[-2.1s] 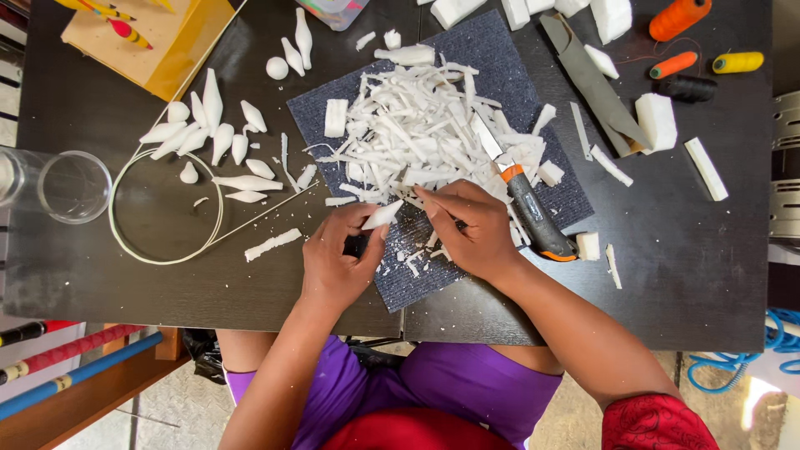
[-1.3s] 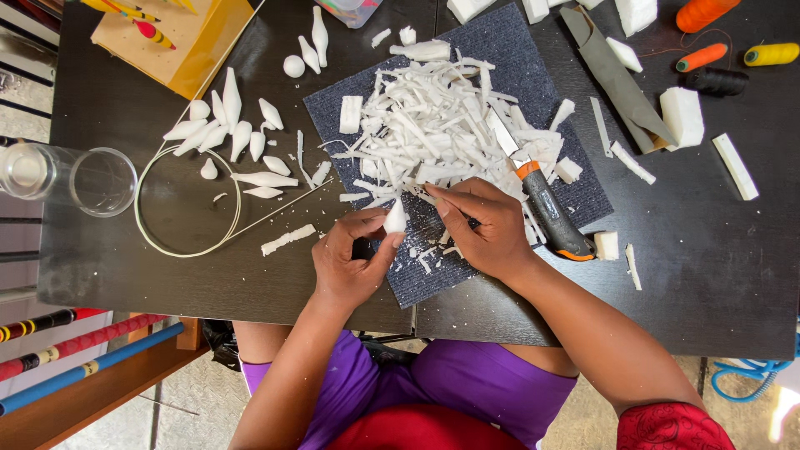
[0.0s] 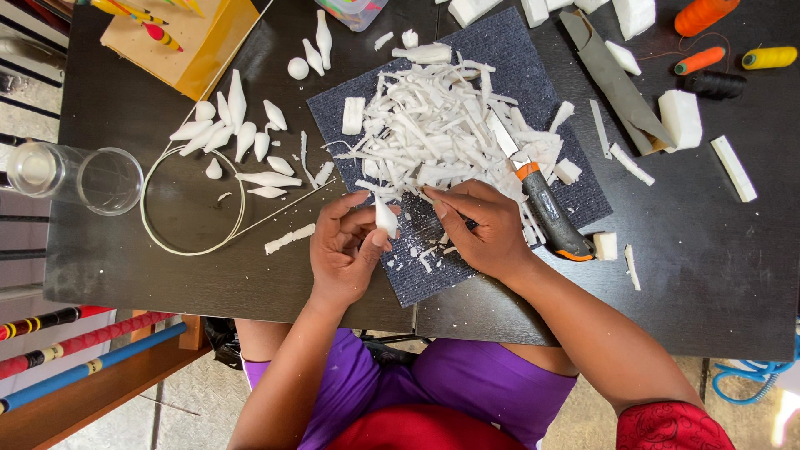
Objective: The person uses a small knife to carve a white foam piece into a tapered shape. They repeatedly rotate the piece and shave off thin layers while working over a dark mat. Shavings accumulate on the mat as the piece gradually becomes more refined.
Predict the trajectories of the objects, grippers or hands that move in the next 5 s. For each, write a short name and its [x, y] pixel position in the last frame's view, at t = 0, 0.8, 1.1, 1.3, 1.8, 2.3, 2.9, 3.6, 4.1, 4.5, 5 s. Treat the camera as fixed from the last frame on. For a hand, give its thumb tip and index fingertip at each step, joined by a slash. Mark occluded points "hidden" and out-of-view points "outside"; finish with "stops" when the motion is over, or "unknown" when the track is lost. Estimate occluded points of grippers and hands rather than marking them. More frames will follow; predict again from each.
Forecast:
tapered white foam piece: [385, 219] [388, 219] [389, 221] [389, 219] [392, 215] [388, 215] [394, 215] stops
small flat gray shaping tool: [426, 195] [425, 195] [425, 196] [424, 195] [425, 195] [424, 197] [425, 198] [427, 196] [414, 201] [415, 202] [411, 212]
left hand: [381, 233]/[364, 198] [383, 236]/[369, 200] [392, 236]/[376, 206] [392, 234]/[375, 207] [394, 234]/[371, 214] [394, 225]/[370, 209] [399, 224]/[389, 213] [403, 220]/[399, 215] stops
right hand: [441, 202]/[427, 185] [439, 205]/[427, 189] [440, 206]/[427, 191] [439, 207]/[427, 192] [440, 206]/[427, 191] [439, 207]/[427, 192] [440, 206]/[430, 191] [443, 201]/[430, 185] [428, 211]/[415, 201] [426, 214]/[417, 215] [422, 227]/[413, 227]

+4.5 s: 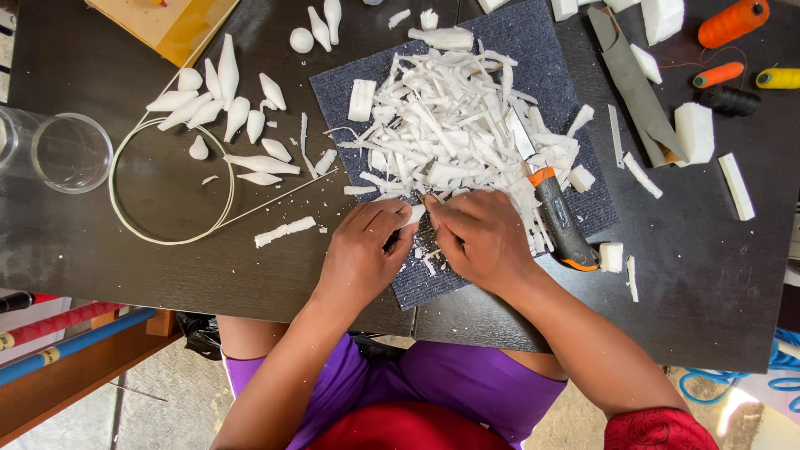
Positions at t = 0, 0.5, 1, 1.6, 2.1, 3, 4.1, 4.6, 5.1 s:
tapered white foam piece: [412, 215] [409, 217] [413, 216] [409, 220] [418, 219] [412, 220] [400, 202] stops
left hand: [411, 223]/[408, 218] [411, 223]/[406, 219] [412, 221]/[408, 218] [415, 223]/[411, 222] [414, 226]/[409, 227] [415, 225]/[410, 225] [395, 220]/[374, 192] [391, 218]/[375, 203] [394, 218]/[376, 205]
right hand: [439, 217]/[428, 216] [434, 230]/[423, 228] [444, 219]/[429, 220] [433, 226]/[423, 227] [446, 216]/[432, 211] [437, 230]/[425, 232] [453, 208]/[442, 194] stops

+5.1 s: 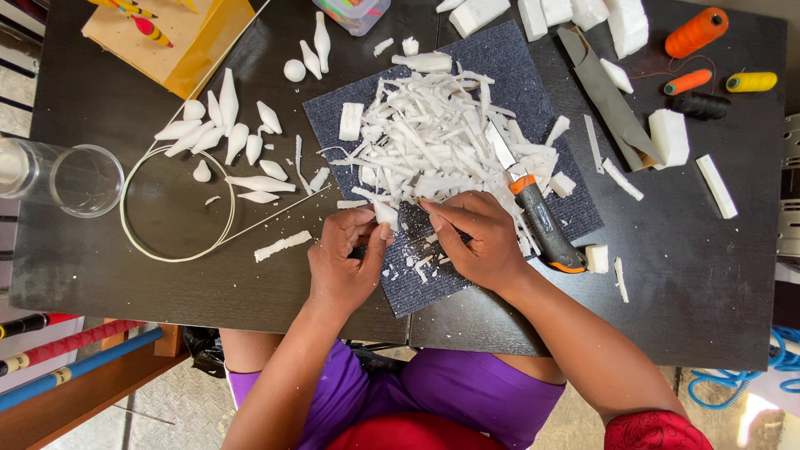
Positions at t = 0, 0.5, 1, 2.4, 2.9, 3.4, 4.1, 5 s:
tapered white foam piece: [386, 215] [388, 217] [388, 223] [400, 228] [397, 229] [393, 232] [393, 232] [389, 238]
small flat gray shaping tool: [424, 204] [423, 208] [423, 206] [426, 204] [407, 217] [405, 223] [405, 219] [402, 226]
left hand: [383, 228]/[366, 216] [387, 229]/[364, 213] [391, 229]/[386, 210] [403, 233]/[398, 226] [401, 234]/[391, 229] stops
right hand: [437, 217]/[424, 199] [434, 222]/[422, 206] [436, 217]/[421, 201] [436, 216]/[423, 200] [425, 230]/[409, 222] [416, 241]/[405, 241] [412, 238]/[410, 241] [408, 247]/[404, 250]

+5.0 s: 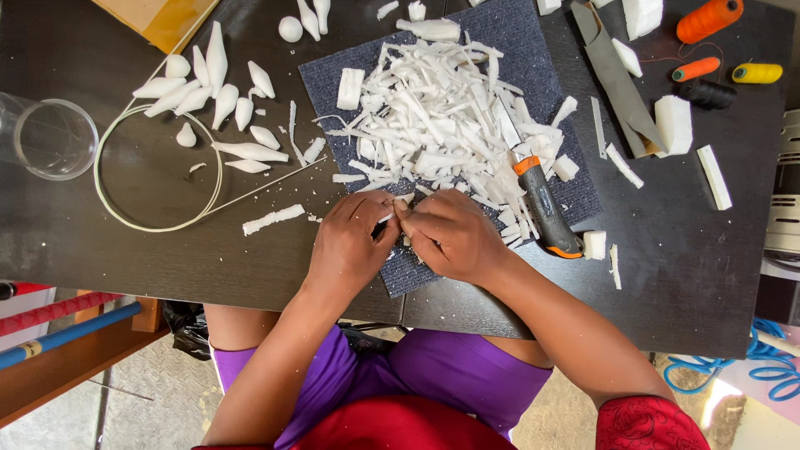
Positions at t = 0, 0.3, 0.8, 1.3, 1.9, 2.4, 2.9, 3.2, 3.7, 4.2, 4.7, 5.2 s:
tapered white foam piece: [386, 216] [393, 211] [388, 214] [394, 211] [393, 210] [395, 210] [397, 207] [400, 205] [396, 211] stops
small flat gray shaping tool: [401, 204] [402, 195] [399, 203] [400, 196] [397, 198] [401, 197] [413, 191] [416, 191] [406, 198] [404, 202] stops
right hand: [407, 225]/[403, 229] [409, 211]/[404, 215] [407, 216]/[399, 215] [410, 202]/[401, 205] [409, 206]/[402, 214] [414, 205]/[402, 203] [428, 197]/[412, 188] [429, 197]/[414, 186] [417, 202]/[404, 199] [412, 214]/[408, 220] [413, 209]/[408, 221] [409, 221]/[406, 226]

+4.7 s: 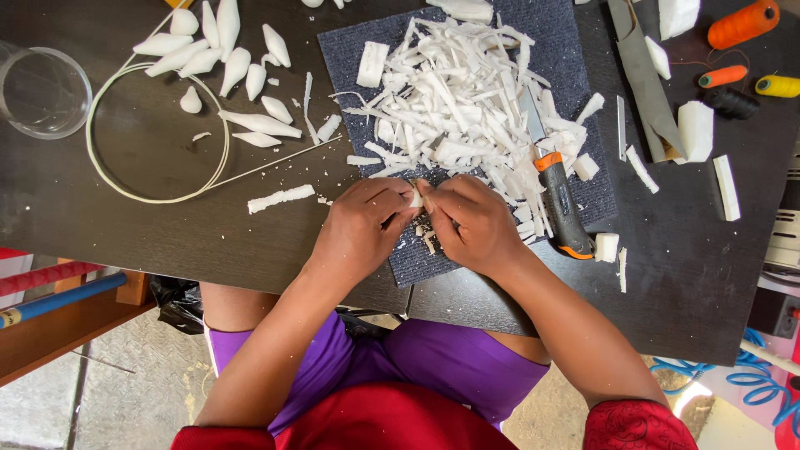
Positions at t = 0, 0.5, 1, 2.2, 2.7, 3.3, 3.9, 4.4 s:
small flat gray shaping tool: [421, 188] [420, 192] [427, 186] [419, 192] [434, 187] [434, 188] [454, 194] [475, 206]
left hand: [415, 206]/[410, 207] [413, 201]/[407, 202] [412, 207]/[410, 192] [408, 199]/[407, 188] [406, 199]/[406, 186] [408, 203]/[407, 181] [405, 212]/[400, 191] [408, 214]/[405, 190]
right hand: [433, 197]/[427, 209] [428, 209]/[424, 214] [434, 193]/[423, 193] [422, 212]/[414, 196] [449, 200]/[435, 180] [449, 202]/[435, 181] [461, 203]/[454, 190] [464, 201]/[466, 200]

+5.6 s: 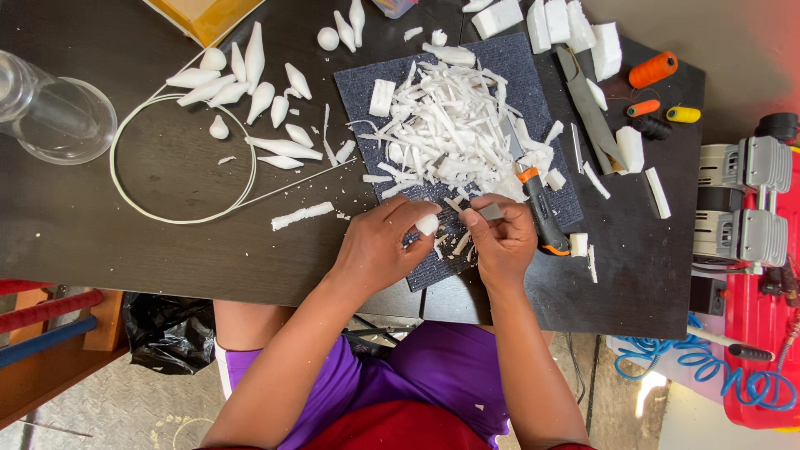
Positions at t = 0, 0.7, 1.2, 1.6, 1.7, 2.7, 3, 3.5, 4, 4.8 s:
small flat gray shaping tool: [484, 211] [477, 210] [449, 208] [437, 202] [437, 204] [433, 202] [431, 200] [432, 208] [434, 208] [438, 209]
left hand: [427, 224]/[440, 212] [425, 215]/[432, 192] [432, 227]/[431, 204] [421, 218]/[421, 206] [421, 218]/[420, 208] [420, 223]/[418, 212] stops
right hand: [471, 212]/[490, 215] [471, 212]/[472, 208] [458, 212]/[452, 204] [438, 215]/[435, 204] [436, 220]/[432, 209] [434, 216]/[427, 204] [435, 215]/[427, 202] [437, 223]/[424, 218] [439, 224]/[430, 221] [440, 227]/[433, 220]

